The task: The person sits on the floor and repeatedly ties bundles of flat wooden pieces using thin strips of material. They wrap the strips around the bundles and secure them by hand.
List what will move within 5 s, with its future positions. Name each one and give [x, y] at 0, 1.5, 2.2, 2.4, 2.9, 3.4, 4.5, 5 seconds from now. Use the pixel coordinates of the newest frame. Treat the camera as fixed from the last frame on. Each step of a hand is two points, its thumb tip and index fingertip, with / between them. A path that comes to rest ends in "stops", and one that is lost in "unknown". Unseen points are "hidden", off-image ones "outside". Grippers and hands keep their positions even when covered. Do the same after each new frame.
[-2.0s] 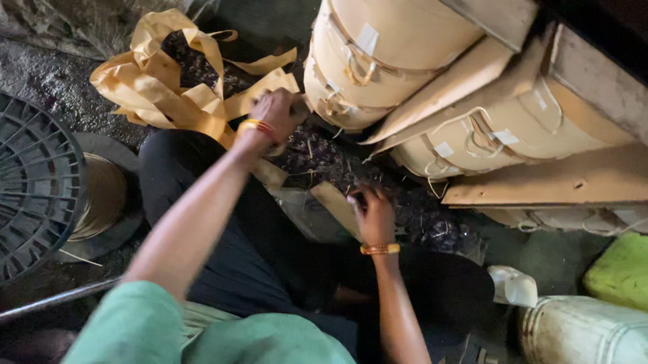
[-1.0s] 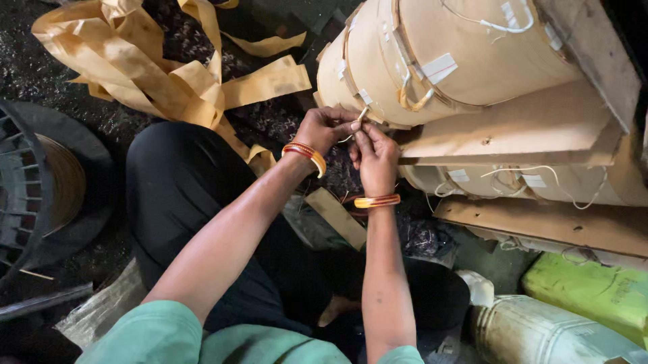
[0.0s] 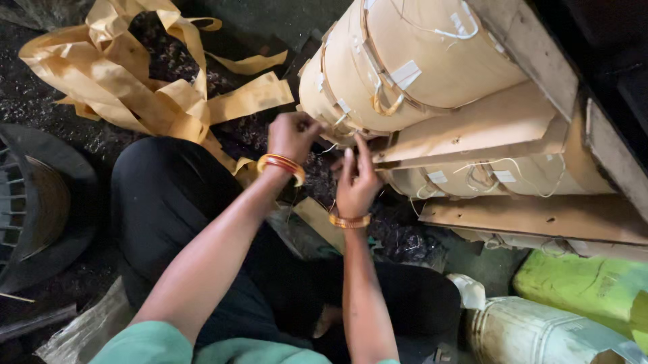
short tan paper strip: [319, 222] [325, 241] [424, 327] [426, 339] [411, 339] [412, 337] [378, 295] [380, 291]
left hand: [325, 123]/[317, 123] [355, 159]/[353, 174] [424, 316]/[425, 309] [429, 323]/[435, 325] [416, 326]/[420, 328] [404, 321]/[408, 320] [421, 277]/[417, 268] [418, 269]/[419, 259]
right hand: [347, 153]/[356, 135] [345, 255]/[355, 248] [457, 357]/[460, 350] outside outside/[435, 363] [453, 340]/[457, 337] [461, 331]/[483, 328] [448, 298]/[459, 290]

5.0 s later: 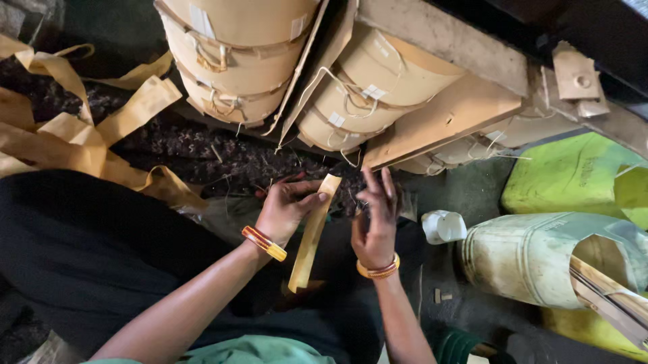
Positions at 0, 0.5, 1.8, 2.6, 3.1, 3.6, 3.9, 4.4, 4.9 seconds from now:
short tan paper strip: [313, 232] [367, 180] [378, 131] [375, 127] [371, 123] [338, 93] [350, 99] [355, 105] [356, 112]
left hand: [326, 195]/[329, 186] [358, 132]/[364, 104] [367, 99]/[360, 86] [370, 110]/[361, 104] [359, 137]/[359, 104] [362, 116]/[341, 111] [355, 123]/[352, 112] [349, 113]/[350, 102] [360, 134]/[366, 133]
right hand: [362, 210]/[359, 197] [381, 155]/[375, 153] [366, 112]/[359, 106] [373, 125]/[372, 108] [373, 121]/[378, 130] [378, 120]/[364, 112] [367, 117]/[356, 106] [370, 108]/[369, 105] [369, 110]/[366, 105]

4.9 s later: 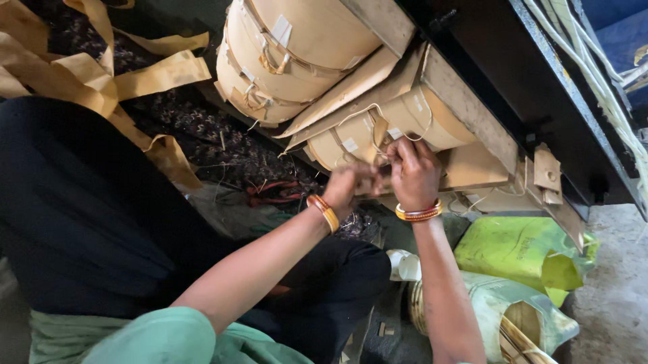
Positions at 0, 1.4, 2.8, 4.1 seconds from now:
short tan paper strip: [379, 152] [384, 194] [380, 157] [393, 129]
left hand: [373, 170]/[378, 171] [389, 184]/[390, 187] [373, 165]/[373, 148] [376, 152]/[373, 149]
right hand: [393, 154]/[394, 150] [401, 161]/[392, 145] [384, 159]/[383, 154] [382, 165]/[388, 147]

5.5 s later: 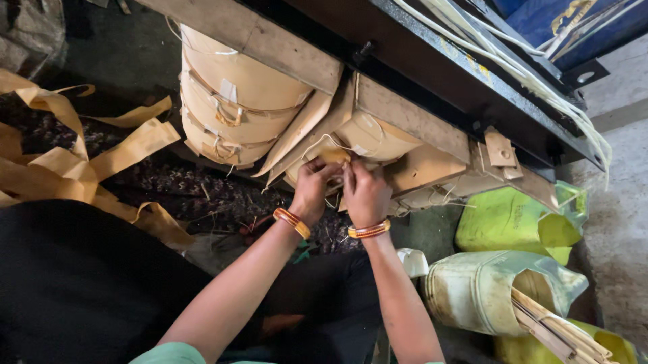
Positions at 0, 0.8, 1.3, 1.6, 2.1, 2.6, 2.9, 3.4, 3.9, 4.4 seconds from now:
short tan paper strip: [335, 157] [335, 178] [333, 168] [352, 154] [336, 164] [344, 167] [355, 164] [359, 175] stops
left hand: [338, 167]/[342, 165] [329, 174]/[326, 176] [318, 158]/[325, 160] [341, 165]/[340, 163] [341, 165]/[340, 157] [338, 167]/[333, 166] [341, 177]/[347, 164] [343, 181]/[353, 171] [342, 182]/[357, 171] [346, 179]/[354, 172]
right hand: [345, 170]/[351, 170] [341, 172]/[336, 170] [343, 176]/[350, 171] [356, 176]/[359, 171] [337, 179]/[339, 167] [354, 180]/[353, 166] [349, 175]/[354, 167] [374, 208]/[371, 197] [359, 183]/[359, 176] [346, 188]/[349, 182]

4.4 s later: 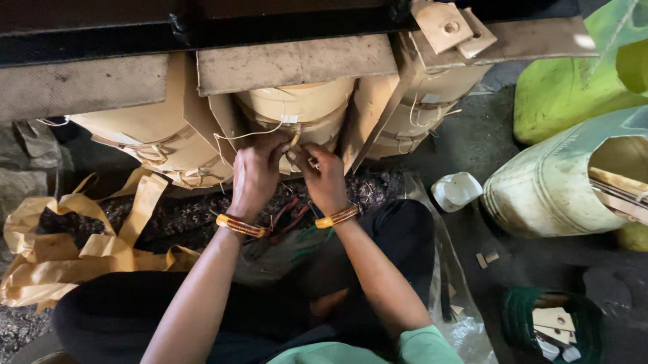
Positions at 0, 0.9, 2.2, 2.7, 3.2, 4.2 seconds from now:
short tan paper strip: [294, 136] [297, 143] [257, 139] [262, 137] [267, 133] [275, 138]
left hand: [283, 146]/[288, 134] [290, 146]/[283, 135] [263, 143]/[271, 130] [277, 137]/[283, 129] [279, 139]/[281, 129] [262, 146]/[275, 151]
right hand: [290, 155]/[293, 147] [460, 209]/[465, 190] [263, 146]/[256, 142] [262, 135]/[264, 130] [280, 145]/[266, 132] [288, 140]/[289, 132]

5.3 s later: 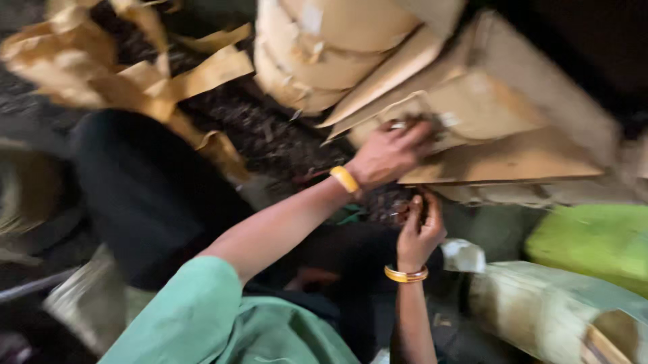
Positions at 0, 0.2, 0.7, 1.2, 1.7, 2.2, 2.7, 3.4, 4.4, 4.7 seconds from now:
short tan paper strip: [429, 136] [434, 121] [435, 132] [435, 143] stops
long tangled tan paper ribbon: [116, 76] [116, 76] [116, 76] [134, 84] [176, 101] [248, 128] [295, 166] stops
short tan paper strip: hidden hidden hidden hidden [352, 216] [402, 246] [413, 267] [415, 275] [396, 261] [368, 228]
left hand: [411, 161]/[432, 145] [417, 147]/[434, 135] [422, 155]/[443, 147] [253, 162]/[266, 149] [325, 199]/[326, 194] [350, 197]/[351, 194] [406, 259]/[411, 243] [397, 249]/[399, 252] [372, 253]/[376, 247] [329, 225]/[341, 221]
right hand: [417, 196]/[416, 188] [399, 207]/[400, 195] [362, 215]/[360, 206] [246, 176]/[257, 164] [378, 228]/[376, 228] [429, 259]/[425, 257] [435, 279]/[433, 275] [433, 303]/[433, 299] [467, 279]/[478, 268] [448, 258]/[456, 248]

